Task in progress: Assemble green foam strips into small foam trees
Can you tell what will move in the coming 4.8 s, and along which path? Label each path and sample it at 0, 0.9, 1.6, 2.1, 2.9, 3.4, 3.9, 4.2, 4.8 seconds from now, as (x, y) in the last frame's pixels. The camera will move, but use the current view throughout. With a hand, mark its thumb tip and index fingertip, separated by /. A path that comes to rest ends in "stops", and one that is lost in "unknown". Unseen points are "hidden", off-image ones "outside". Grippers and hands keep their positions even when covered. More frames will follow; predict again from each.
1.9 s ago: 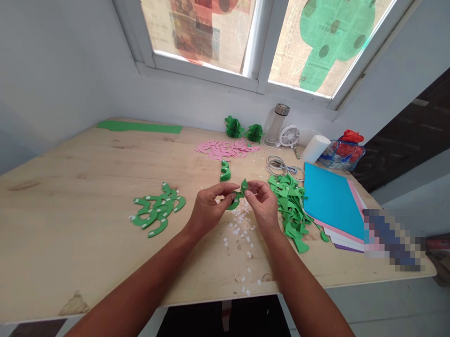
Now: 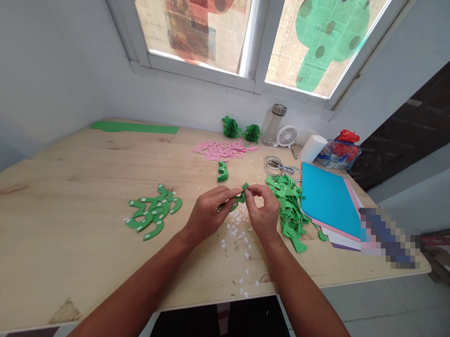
stack of curved green foam strips: (240, 197) (241, 197) (238, 199) (236, 201) (236, 204) stops
left hand: (236, 201)/(246, 194) (236, 201)/(244, 193) (234, 199)/(239, 189) (236, 199)/(238, 189) (240, 201)/(239, 196) (239, 202)/(239, 198) (240, 205)/(242, 201) stops
right hand: (248, 192)/(246, 192) (251, 192)/(247, 192) (257, 190)/(249, 190) (241, 193)/(242, 181) (240, 194)/(241, 186) (243, 194)/(241, 187) (244, 196)/(242, 190) (244, 196)/(243, 192) (244, 193)/(242, 190)

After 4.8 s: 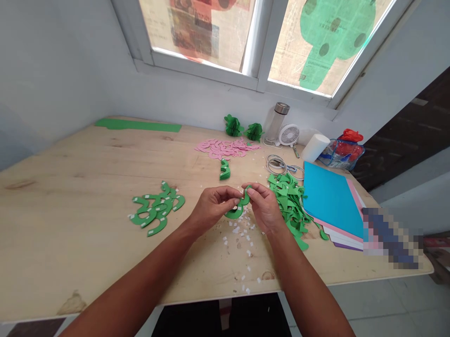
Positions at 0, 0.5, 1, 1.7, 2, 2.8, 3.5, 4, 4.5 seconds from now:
stack of curved green foam strips: (240, 204) (241, 204) (240, 201) (242, 204) (241, 203) (236, 198) (239, 198) (239, 198) (235, 190)
left hand: (243, 202)/(243, 200) (240, 201)/(244, 201) (239, 199)/(243, 197) (240, 202)/(245, 201) (240, 201)/(245, 200) (239, 194)/(237, 190) (238, 193)/(239, 188) (241, 196)/(237, 201) (234, 191)/(231, 194)
right hand: (247, 191)/(244, 188) (248, 189)/(244, 189) (249, 188)/(244, 186) (250, 187)/(247, 192) (251, 186)/(246, 191) (239, 195)/(239, 194) stops

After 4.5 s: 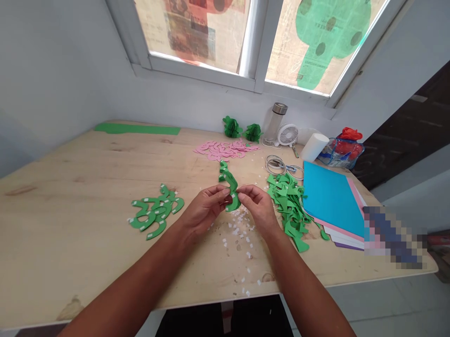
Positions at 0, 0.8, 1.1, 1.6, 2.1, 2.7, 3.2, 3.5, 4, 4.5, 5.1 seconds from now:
stack of curved green foam strips: (233, 191) (234, 187) (236, 189) (231, 186) (227, 182) (227, 181) (229, 184) (233, 186) (235, 190) stops
left hand: (232, 192)/(229, 195) (233, 192)/(230, 195) (235, 192)/(235, 193) (229, 189)/(227, 188) (226, 186)/(223, 185) (226, 185)/(222, 185) (229, 189)/(226, 186) (233, 192)/(232, 192) (235, 196)/(234, 195) stops
right hand: (238, 196)/(238, 193) (235, 199)/(236, 195) (237, 198)/(238, 200) (245, 195)/(242, 189) (240, 199)/(234, 192) (236, 202)/(230, 192) (237, 200)/(229, 197) (241, 199)/(236, 201) (242, 199)/(242, 203) stops

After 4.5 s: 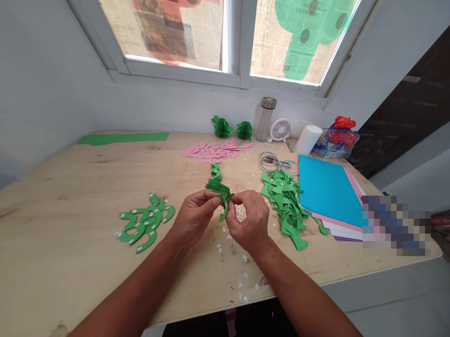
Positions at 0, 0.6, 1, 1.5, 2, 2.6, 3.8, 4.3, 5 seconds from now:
stack of curved green foam strips: (223, 194) (222, 193) (223, 193) (223, 193) (222, 193) (224, 194) (223, 193) (221, 191) (215, 186)
left hand: (222, 200)/(222, 199) (221, 200)/(221, 199) (223, 200)/(221, 199) (224, 201)/(222, 200) (222, 199)/(221, 199) (223, 202)/(223, 201) (221, 200)/(221, 200) (221, 198)/(220, 197) (213, 193)/(212, 191)
right hand: (233, 203)/(231, 208) (230, 203)/(230, 207) (232, 202)/(230, 210) (234, 203)/(231, 211) (232, 203)/(231, 209) (235, 204)/(234, 209) (233, 203)/(233, 207) (230, 202)/(227, 204) (224, 207)/(222, 211)

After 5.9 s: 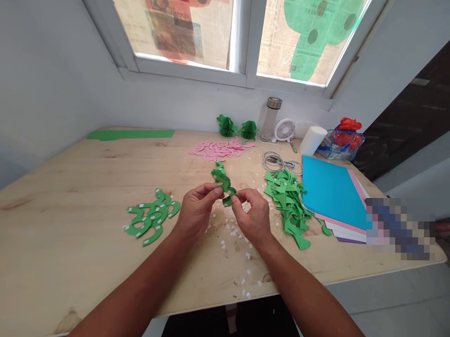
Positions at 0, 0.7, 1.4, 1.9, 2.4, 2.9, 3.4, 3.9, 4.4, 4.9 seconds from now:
stack of curved green foam strips: (226, 185) (230, 188) (227, 192) (235, 187) (237, 184) (236, 183) (230, 184) (230, 182) (230, 182) (234, 180)
left hand: (224, 190)/(222, 188) (228, 194)/(228, 194) (226, 192)/(224, 194) (231, 194)/(230, 197) (234, 200)/(232, 196) (236, 202)/(235, 192) (233, 197)/(230, 191) (233, 200)/(233, 194) stops
right hand: (234, 197)/(233, 204) (233, 197)/(232, 194) (230, 196)/(231, 197) (237, 192)/(239, 192) (239, 191)/(239, 192) (238, 193)/(239, 195) (244, 191)/(242, 191) (232, 197)/(233, 199) stops

